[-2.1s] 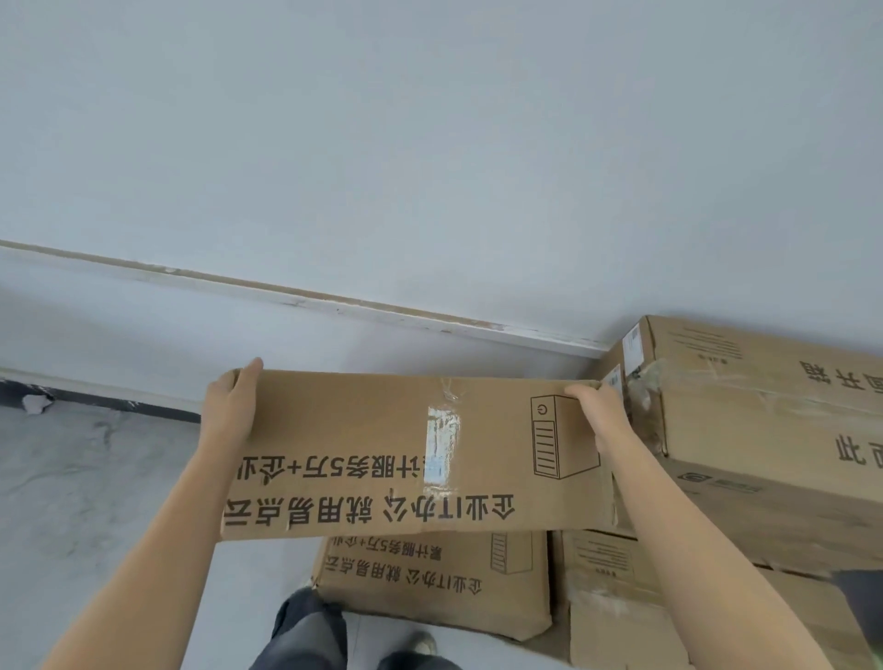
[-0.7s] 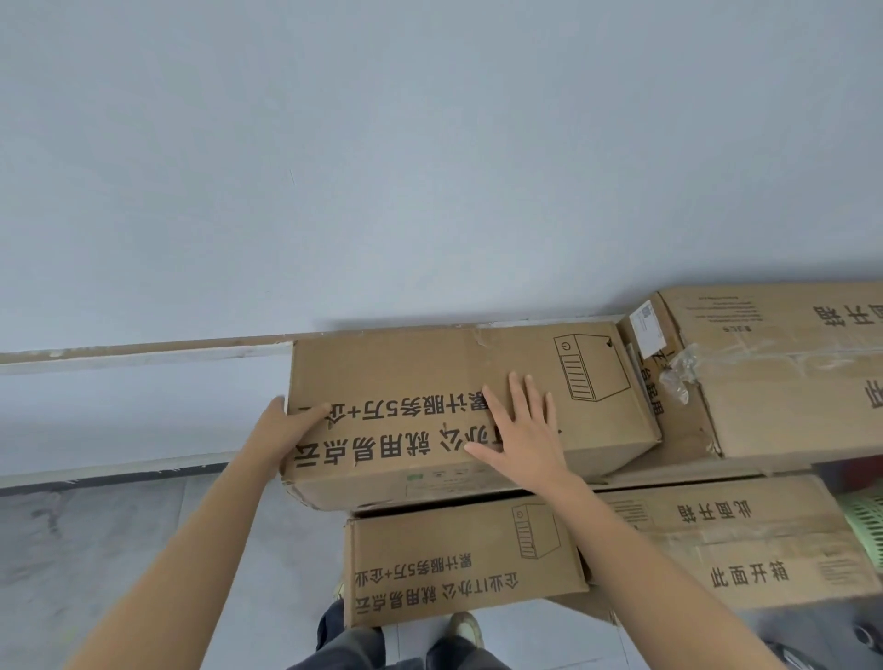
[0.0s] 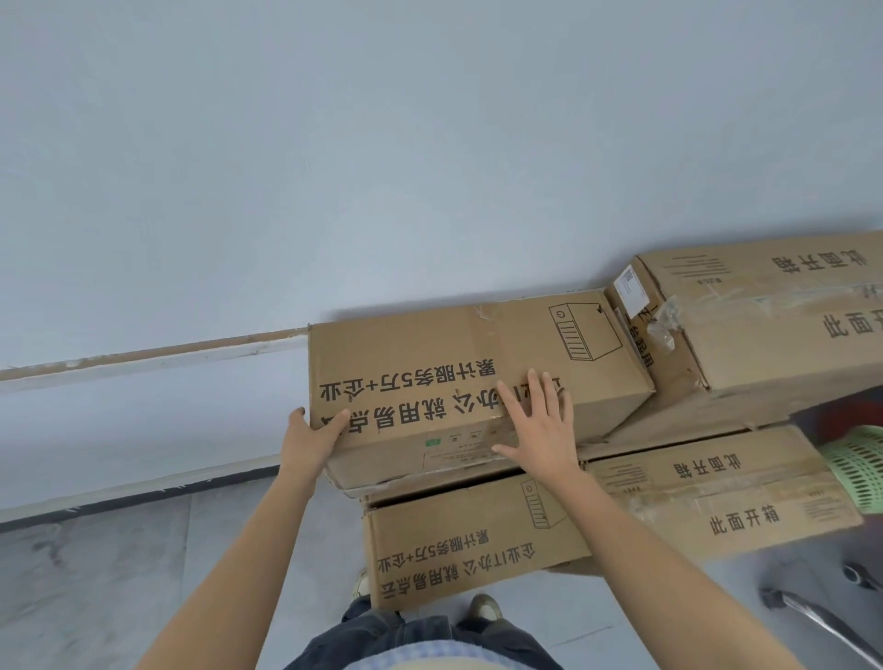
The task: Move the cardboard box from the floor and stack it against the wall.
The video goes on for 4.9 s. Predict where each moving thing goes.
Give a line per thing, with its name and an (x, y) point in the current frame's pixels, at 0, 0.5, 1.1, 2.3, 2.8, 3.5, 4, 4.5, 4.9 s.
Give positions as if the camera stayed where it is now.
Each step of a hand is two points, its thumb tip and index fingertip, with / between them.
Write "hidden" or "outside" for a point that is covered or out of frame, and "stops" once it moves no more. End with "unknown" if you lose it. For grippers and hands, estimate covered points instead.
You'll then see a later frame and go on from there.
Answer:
cardboard box printed with a slogan and computer tower: (469, 387) (448, 391) (448, 391) (448, 391) hidden hidden hidden hidden hidden
left hand: (348, 407)/(308, 406) (435, 436)/(433, 419) (496, 612)/(492, 626) outside unknown
right hand: (494, 472)/(506, 395) (572, 508)/(598, 486) outside outside unknown

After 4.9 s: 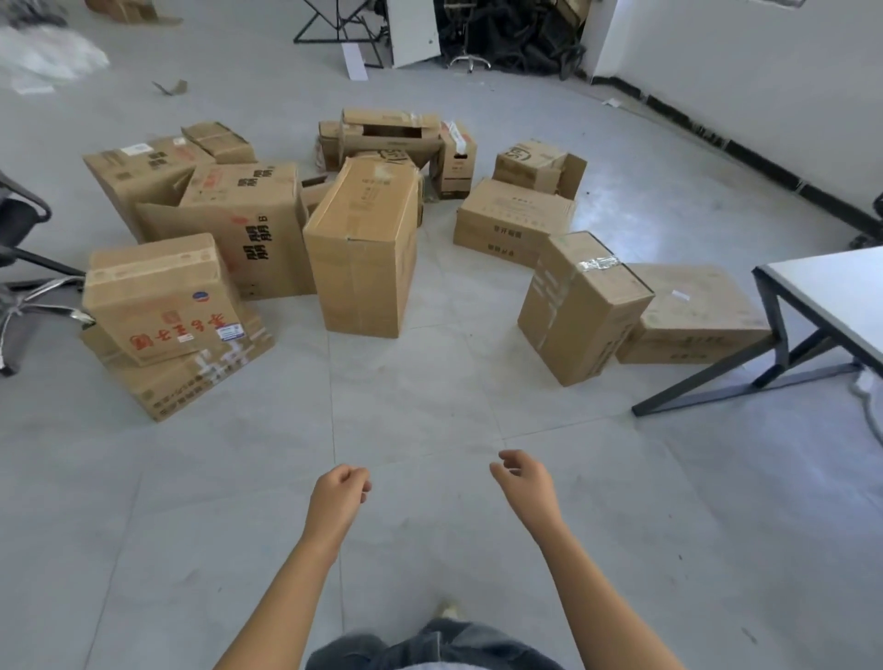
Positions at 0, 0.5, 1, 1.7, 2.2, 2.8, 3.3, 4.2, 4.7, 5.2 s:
wide flat cardboard box with a printed notice: (513, 221) (513, 221) (513, 221) (513, 221) (513, 221) (513, 221) (513, 221) (509, 215) (517, 193) (533, 160)
left hand: (363, 472)/(369, 487) (405, 349)/(411, 354) (427, 260)/(430, 260) (466, 189)/(470, 188) (480, 132)/(483, 131) (500, 125)/(503, 124) (493, 141)/(497, 139) (465, 211)/(465, 209) (478, 160)/(474, 162) (509, 107)/(487, 110)
right hand: (494, 465)/(497, 455) (507, 359)/(510, 358) (500, 270)/(504, 274) (525, 196)/(526, 202) (533, 144)/(535, 150) (546, 131)/(547, 138) (551, 151)/(554, 157) (553, 231)/(564, 237) (578, 184)/(579, 187) (601, 132)/(604, 134)

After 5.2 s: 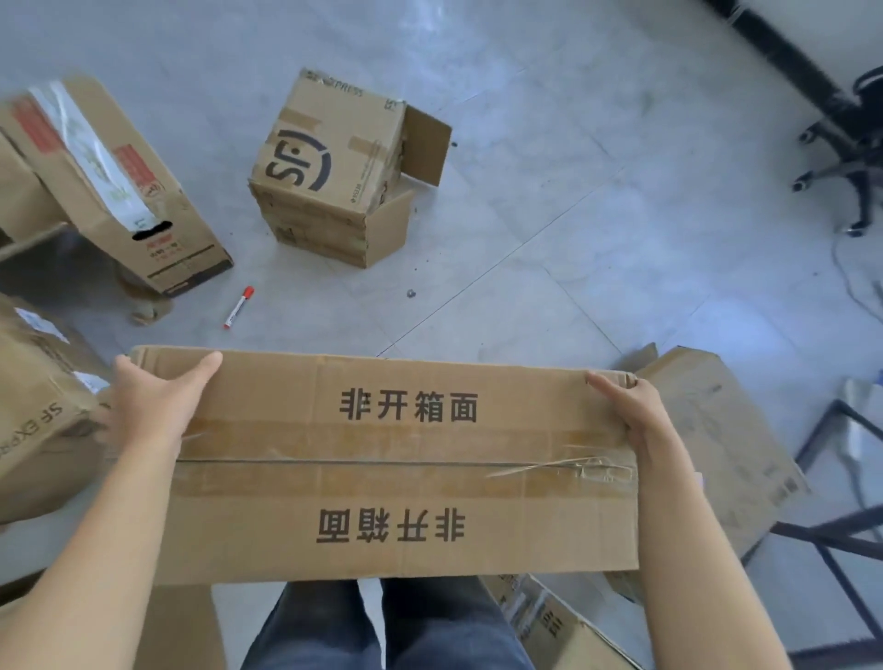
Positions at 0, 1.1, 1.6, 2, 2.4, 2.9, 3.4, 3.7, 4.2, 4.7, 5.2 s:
wide flat cardboard box with a printed notice: (393, 463) (482, 328) (653, 632) outside hidden hidden hidden hidden hidden hidden hidden
left hand: (221, 344)/(133, 351) outside outside unknown
right hand: (581, 375)/(594, 388) outside unknown

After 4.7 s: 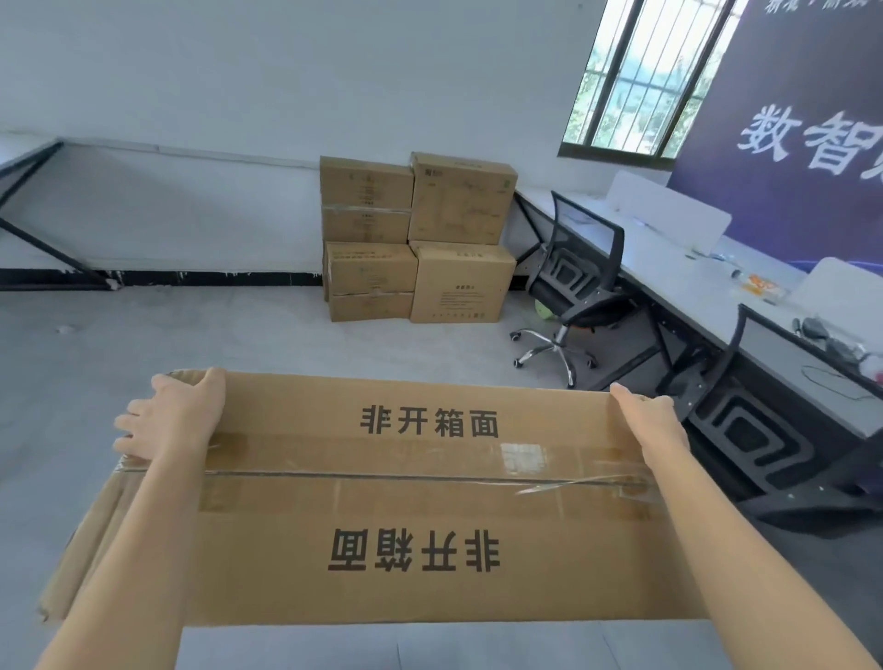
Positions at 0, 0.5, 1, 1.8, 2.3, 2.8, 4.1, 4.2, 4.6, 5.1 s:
wide flat cardboard box with a printed notice: (400, 495) (471, 352) (513, 294) (460, 230) (457, 196) (469, 166) (478, 175) (478, 176) (478, 175) (482, 167)
left hand: (210, 375)/(167, 394) (365, 268)/(334, 275) (415, 243)/(387, 251) (389, 197)/(368, 203) (393, 173)/(377, 180) (415, 148)/(399, 148) (434, 166)/(420, 162) (435, 168)/(420, 163) (435, 166)/(420, 162) (446, 167)/(437, 168)
right hand: (617, 381)/(650, 400) (639, 318)/(658, 342) (618, 268)/(629, 284) (534, 216)/(546, 227) (511, 183)/(517, 192) (519, 156)/(524, 164) (512, 171)/(518, 178) (511, 172)/(517, 178) (508, 171)/(515, 171) (484, 172)/(482, 172)

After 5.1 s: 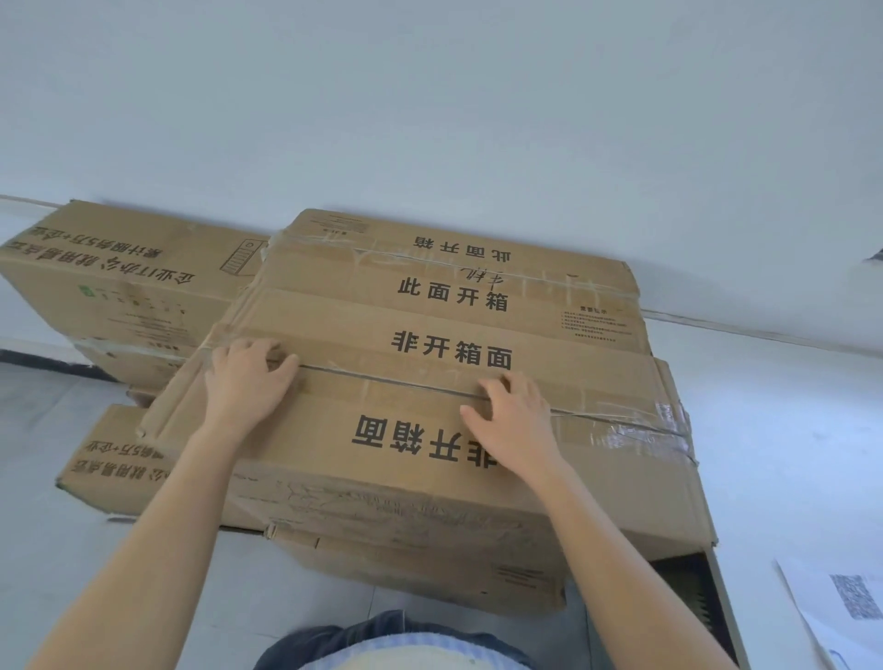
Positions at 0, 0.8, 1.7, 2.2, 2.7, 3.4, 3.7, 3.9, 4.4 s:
wide flat cardboard box with a printed notice: (421, 421) (328, 477) hidden hidden hidden hidden hidden hidden hidden
left hand: (292, 353)/(274, 340) outside unknown
right hand: (462, 400)/(477, 374) outside outside unknown

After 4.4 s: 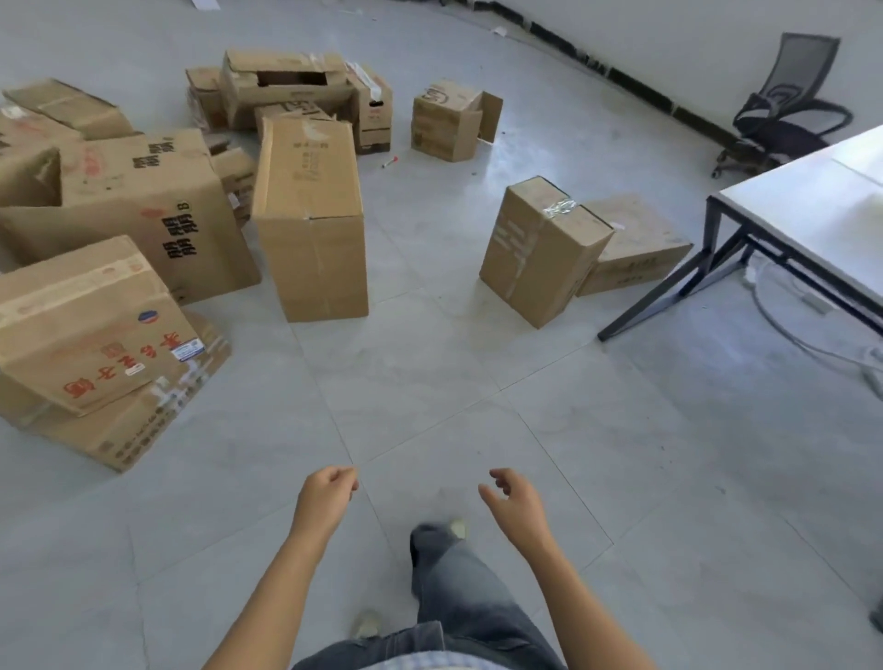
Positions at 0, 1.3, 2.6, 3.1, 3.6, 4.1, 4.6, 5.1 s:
cardboard box with white tape strips: (545, 250) (545, 250) (551, 250) (551, 263) (576, 284) (585, 321) (585, 352) (575, 342)
left hand: (351, 473)/(359, 487) (442, 145)/(441, 154) (479, 148)/(480, 146) (475, 180)/(476, 177) (496, 200)/(496, 196) (544, 236)/(534, 237) (568, 269)/(553, 270) (571, 254)/(560, 254)
right hand: (481, 481)/(490, 467) (504, 189)/(509, 197) (519, 172)/(528, 181) (513, 188)/(535, 186) (552, 206)/(576, 205) (616, 243)/(639, 254) (637, 294)/(653, 307) (636, 303)/(635, 313)

